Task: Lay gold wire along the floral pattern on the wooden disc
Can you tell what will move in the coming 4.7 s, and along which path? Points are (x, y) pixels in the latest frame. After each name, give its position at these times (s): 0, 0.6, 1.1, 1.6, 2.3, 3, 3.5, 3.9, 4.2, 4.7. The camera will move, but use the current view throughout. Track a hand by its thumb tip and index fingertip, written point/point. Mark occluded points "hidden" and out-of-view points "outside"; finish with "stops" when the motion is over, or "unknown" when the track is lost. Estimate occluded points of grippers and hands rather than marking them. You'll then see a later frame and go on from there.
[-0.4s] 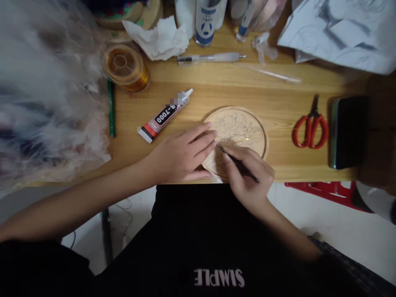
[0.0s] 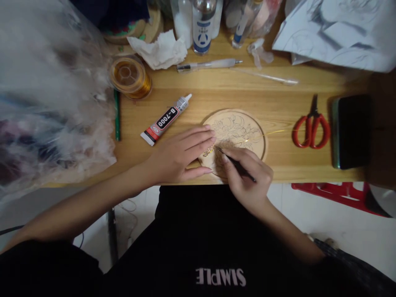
black tweezers: (238, 165) (239, 164) (235, 166) (231, 169) (252, 167) (234, 164) (235, 164) (231, 165) (231, 166) (237, 166)
strand of gold wire: (249, 140) (247, 140) (247, 140) (251, 144) (250, 138) (246, 136) (245, 135) (243, 134) (242, 133) (235, 124)
left hand: (211, 170)/(219, 142) (214, 174)/(216, 146) (216, 176)/(216, 147) (214, 177)/(213, 145) (221, 175)/(216, 143) (211, 160)/(214, 145) (213, 163)/(215, 144) (213, 161)/(215, 142) (212, 160)/(216, 142) (219, 165)/(216, 145)
right hand: (226, 160)/(220, 153) (226, 159)/(221, 152) (225, 160)/(220, 152) (222, 161)/(217, 155) (234, 158)/(235, 150) (222, 153)/(224, 141) (221, 153)/(225, 144) (217, 153)/(218, 145) (219, 152)/(218, 154) (220, 157)/(225, 161)

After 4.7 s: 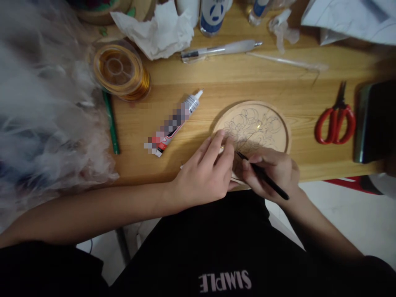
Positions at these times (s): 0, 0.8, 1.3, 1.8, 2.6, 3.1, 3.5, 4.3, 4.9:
black tweezers: (263, 176) (267, 173) (269, 169) (269, 171) (262, 179) (294, 146) (277, 141) (276, 137) (278, 143)
strand of gold wire: (259, 126) (258, 126) (245, 124) (245, 123) (221, 118) (223, 116) (222, 116) (233, 120) (235, 122)
left hand: (240, 174)/(234, 150) (245, 182)/(231, 151) (245, 181)/(229, 151) (248, 183)/(229, 152) (244, 178)/(230, 150) (245, 182)/(231, 150) (243, 182)/(231, 151) (243, 179)/(232, 150) (244, 184)/(231, 150)
right hand: (240, 164)/(248, 171) (245, 162)/(258, 172) (245, 161)/(255, 171) (245, 161)/(257, 172) (245, 161)/(245, 174) (269, 159)/(258, 150) (264, 154)/(247, 153) (258, 151)/(246, 146) (258, 156)/(249, 149)

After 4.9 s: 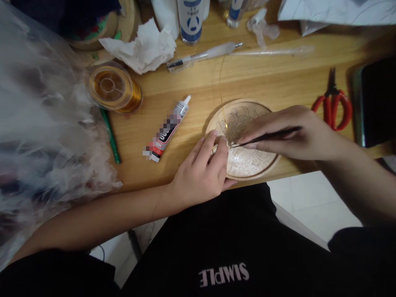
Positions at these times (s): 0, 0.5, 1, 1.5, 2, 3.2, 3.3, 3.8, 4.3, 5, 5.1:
black tweezers: (266, 137) (268, 143) (268, 144) (269, 144) (271, 141) (271, 140) (271, 139) (271, 140) (274, 145) stops
strand of gold wire: (225, 121) (225, 123) (226, 124) (227, 124) (227, 123) (240, 119) (239, 118) (248, 116) (256, 122) (256, 125) (255, 125)
clear plastic pipette: (273, 52) (273, 52) (273, 52) (273, 52) (273, 52) (267, 81) (266, 83) (260, 93) stops
left hand: (241, 180)/(225, 149) (237, 181)/(226, 148) (236, 181)/(227, 148) (236, 182)/(230, 148) (237, 179)/(229, 149) (235, 174)/(228, 149) stops

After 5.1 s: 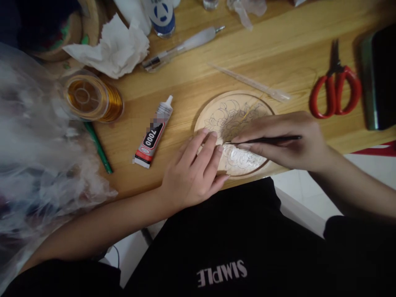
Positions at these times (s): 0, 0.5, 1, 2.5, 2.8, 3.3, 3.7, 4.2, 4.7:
black tweezers: (263, 140) (261, 140) (274, 146) (247, 168) (265, 160) (260, 144) (261, 139) (260, 142) (283, 138)
strand of gold wire: (245, 120) (248, 118) (247, 119) (232, 117) (234, 117) (234, 115) (233, 113) (242, 116) (244, 117)
right hand: (241, 152)/(234, 148) (237, 148)/(231, 148) (243, 147)/(240, 143) (231, 163)/(220, 158) (243, 159)/(234, 152) (240, 153)/(229, 152) (241, 150)/(232, 149) (237, 150)/(231, 143) (250, 145)/(246, 137)

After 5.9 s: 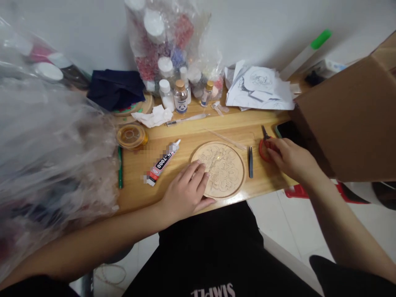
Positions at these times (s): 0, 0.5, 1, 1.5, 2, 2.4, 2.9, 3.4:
red-handled scissors: (266, 145) (260, 153) (248, 167) (228, 165) (225, 165) (224, 165) (222, 164) (219, 164)

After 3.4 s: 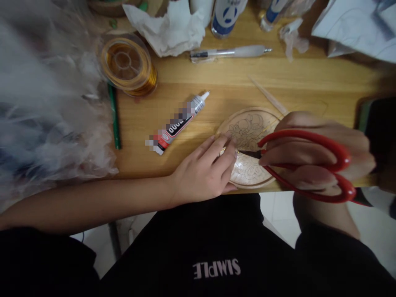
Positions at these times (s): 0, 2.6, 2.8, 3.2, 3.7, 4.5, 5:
red-handled scissors: (295, 161) hidden hidden outside outside (340, 127) (347, 122)
left hand: (240, 185)/(234, 154) (243, 187)/(232, 154) (243, 188)/(234, 154) (239, 187)/(236, 155) (238, 187)/(238, 158) (228, 181)/(238, 159) (232, 182)/(238, 159)

